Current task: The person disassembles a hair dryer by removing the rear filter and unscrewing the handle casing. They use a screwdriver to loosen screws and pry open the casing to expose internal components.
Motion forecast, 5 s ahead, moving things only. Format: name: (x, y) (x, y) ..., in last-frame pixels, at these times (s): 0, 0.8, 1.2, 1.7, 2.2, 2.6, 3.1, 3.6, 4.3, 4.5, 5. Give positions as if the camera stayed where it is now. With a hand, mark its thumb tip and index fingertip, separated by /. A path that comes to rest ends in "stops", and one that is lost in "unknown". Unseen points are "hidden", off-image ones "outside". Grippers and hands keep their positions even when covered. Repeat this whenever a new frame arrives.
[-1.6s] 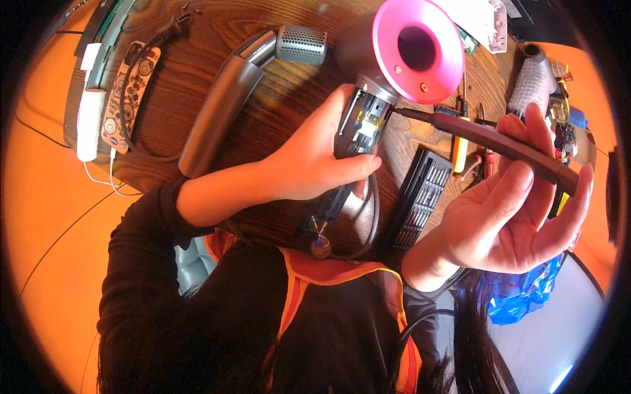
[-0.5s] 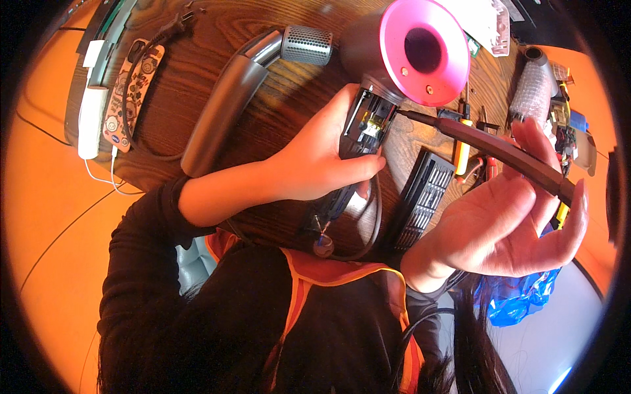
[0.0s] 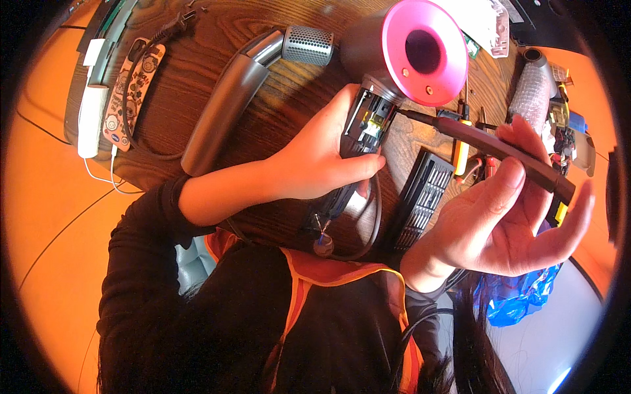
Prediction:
dark gray precision screwdriver: (492, 145) (494, 138) (493, 146) (491, 147) (493, 138) (494, 144) (489, 149) (494, 159) stops
right hand: (526, 159)/(588, 174) (517, 139)/(584, 162) (518, 151)/(588, 174) (517, 162)/(586, 186) (523, 152)/(589, 167) (522, 156)/(584, 168) (521, 159)/(581, 180) (532, 178)/(582, 198) (529, 171)/(583, 196) (528, 170)/(583, 195) (520, 177)/(584, 208)

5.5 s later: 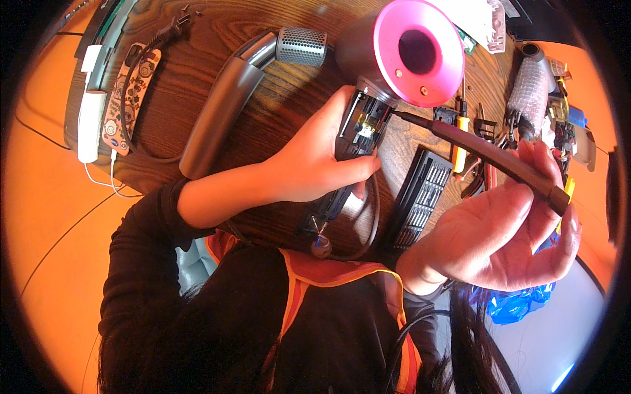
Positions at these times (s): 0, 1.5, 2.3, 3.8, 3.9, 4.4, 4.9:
dark gray precision screwdriver: (487, 152) (483, 161) (485, 156) (488, 152) (489, 153) (488, 155) (503, 172)
right hand: (522, 186)/(577, 210) (519, 214)/(567, 235) (532, 199)/(577, 218) (535, 195)/(579, 209) (537, 197)/(579, 215) (536, 199)/(577, 210) (548, 209)/(569, 219)

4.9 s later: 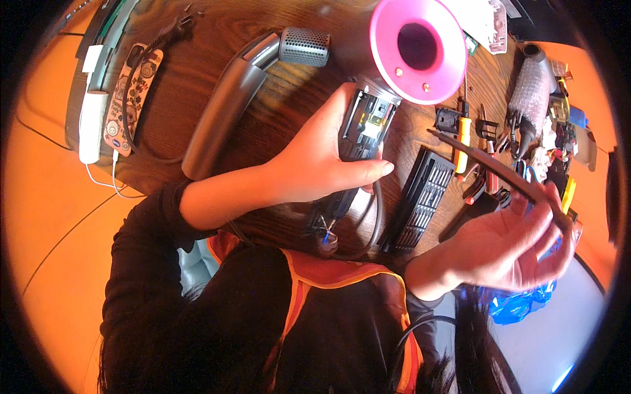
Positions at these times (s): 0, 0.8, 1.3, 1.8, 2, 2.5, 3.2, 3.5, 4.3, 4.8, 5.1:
pink and gray hair dryer: (382, 87) (293, 95) (298, 89) (305, 77) (313, 67) (347, 73) (388, 90) (395, 97) stops
dark gray precision screwdriver: (505, 173) (466, 173) (496, 114) (384, 15) (407, 51) (503, 168) (459, 203) (458, 208) (470, 187) (476, 174) (471, 177)
left hand: (382, 163)/(380, 97) (349, 171)/(339, 111) (344, 154)/(329, 75) (345, 140)/(329, 68) (348, 138)/(336, 64) (341, 125)/(354, 73) (372, 141)/(378, 103) (381, 158)/(384, 103) (379, 166)/(387, 103) (380, 163)/(384, 101) (387, 163)/(382, 103)
right hand: (549, 210)/(570, 220) (494, 194)/(510, 201) (478, 97)/(480, 89) (381, 28)/(390, 28) (400, 59)/(411, 62) (541, 174)/(516, 161) (498, 257)/(489, 231) (479, 271)/(491, 239) (493, 215)/(496, 196) (499, 188)/(523, 186) (502, 190)/(500, 190)

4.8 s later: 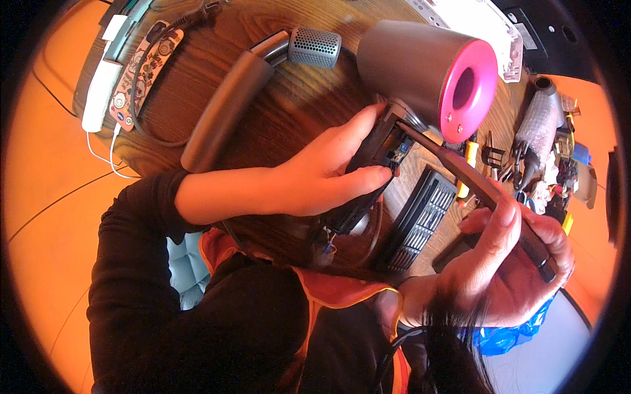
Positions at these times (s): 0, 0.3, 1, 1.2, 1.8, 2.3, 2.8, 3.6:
pink and gray hair dryer: (408, 110) (410, 109) (421, 136) (417, 132) (407, 125) (409, 132) stops
dark gray precision screwdriver: (484, 190) (479, 195) (442, 210) (439, 204) (428, 183) (428, 199) (429, 211) (429, 206)
left hand: (385, 174)/(396, 113) (393, 175)/(394, 116) (387, 187)/(394, 121) (382, 182)/(389, 121) (378, 173)/(381, 117) (377, 180)/(382, 122) (376, 184)/(383, 126) (381, 182)/(386, 124)
right hand: (507, 206)/(530, 206) (509, 209)/(506, 211) (456, 225)/(446, 192) (448, 220)/(441, 193) (439, 204)/(438, 185) (434, 208)/(413, 205) (440, 215)/(419, 192) (433, 218)/(428, 188)

